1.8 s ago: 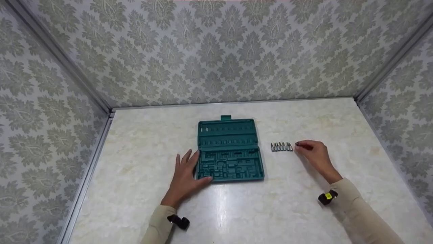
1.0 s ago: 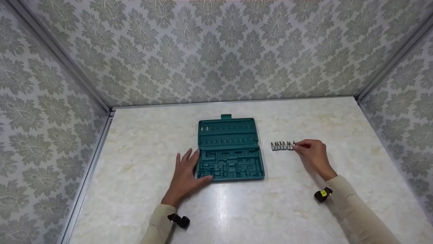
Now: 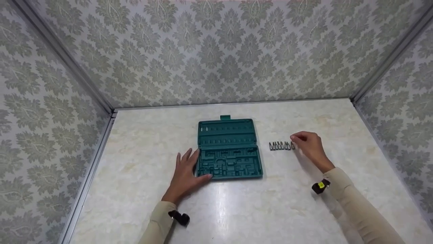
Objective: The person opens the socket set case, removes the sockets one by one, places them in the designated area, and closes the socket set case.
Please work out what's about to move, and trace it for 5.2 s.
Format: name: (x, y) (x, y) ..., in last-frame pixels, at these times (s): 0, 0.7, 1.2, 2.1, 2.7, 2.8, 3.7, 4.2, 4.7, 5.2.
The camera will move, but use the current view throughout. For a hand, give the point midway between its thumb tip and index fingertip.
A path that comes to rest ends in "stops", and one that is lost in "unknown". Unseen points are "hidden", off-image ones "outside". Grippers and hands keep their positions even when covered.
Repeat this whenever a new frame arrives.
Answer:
small metal bit socket: (207, 129) (207, 129) (207, 129) (207, 129) (207, 129) (207, 129) (207, 128) (207, 128) (210, 123) (227, 119)
right hand: (286, 135) (262, 132) (240, 132) (211, 128) (203, 128) (202, 128) (202, 128) (203, 128) (206, 123) (222, 120)

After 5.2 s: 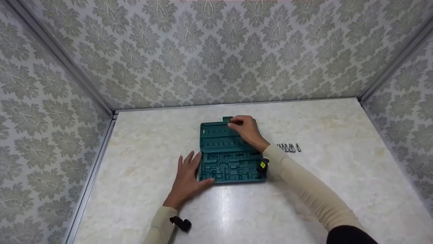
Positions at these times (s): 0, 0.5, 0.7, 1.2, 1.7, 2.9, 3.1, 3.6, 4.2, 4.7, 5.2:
small metal bit socket: (229, 121) (244, 125) (252, 125) (273, 128) (292, 133) (302, 145) stops
right hand: (225, 122) (240, 126) (247, 127) (269, 128) (287, 132) (297, 145) (297, 145) (295, 146) (295, 141) (284, 138) (264, 136)

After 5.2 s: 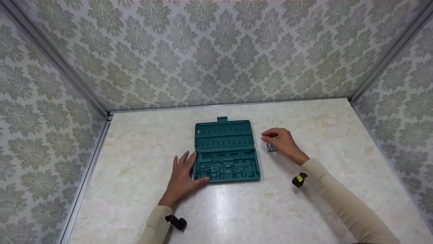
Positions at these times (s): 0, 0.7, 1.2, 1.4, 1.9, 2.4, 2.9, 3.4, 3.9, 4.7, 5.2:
small metal bit socket: (198, 131) (198, 131) (198, 131) (198, 131) (198, 131) (198, 131) (198, 131) (199, 131) (199, 129) (204, 123) (220, 124)
right hand: (258, 135) (230, 131) (214, 131) (208, 131) (200, 131) (199, 130) (198, 130) (195, 128) (195, 128) (200, 123) (216, 125)

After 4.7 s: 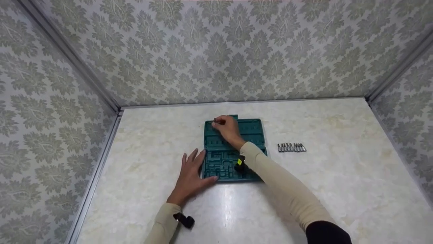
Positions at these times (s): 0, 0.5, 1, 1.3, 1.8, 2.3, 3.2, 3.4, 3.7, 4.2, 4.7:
small metal bit socket: (214, 121) (231, 123) (247, 128) (256, 132) (275, 135) (293, 136) (313, 145) (311, 147) (310, 147) stops
right hand: (210, 121) (227, 124) (243, 129) (252, 132) (270, 135) (288, 136) (308, 144) (306, 147) (304, 147) stops

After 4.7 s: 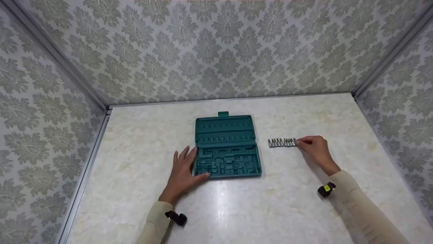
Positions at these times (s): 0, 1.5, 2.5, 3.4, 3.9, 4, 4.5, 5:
right hand: (292, 140) (263, 124) (245, 117) (246, 114) (248, 108) (248, 108) (250, 109) (252, 115)

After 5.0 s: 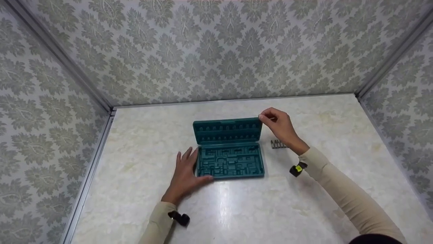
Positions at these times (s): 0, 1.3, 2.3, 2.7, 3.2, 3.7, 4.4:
green socket set case: (229, 149) (230, 158) stops
left hand: (203, 160) (195, 152) (197, 154) (198, 155) (199, 155) (199, 151) (202, 151)
right hand: (255, 116) (258, 143) (257, 153) (256, 155) (255, 156) (254, 157) (242, 159)

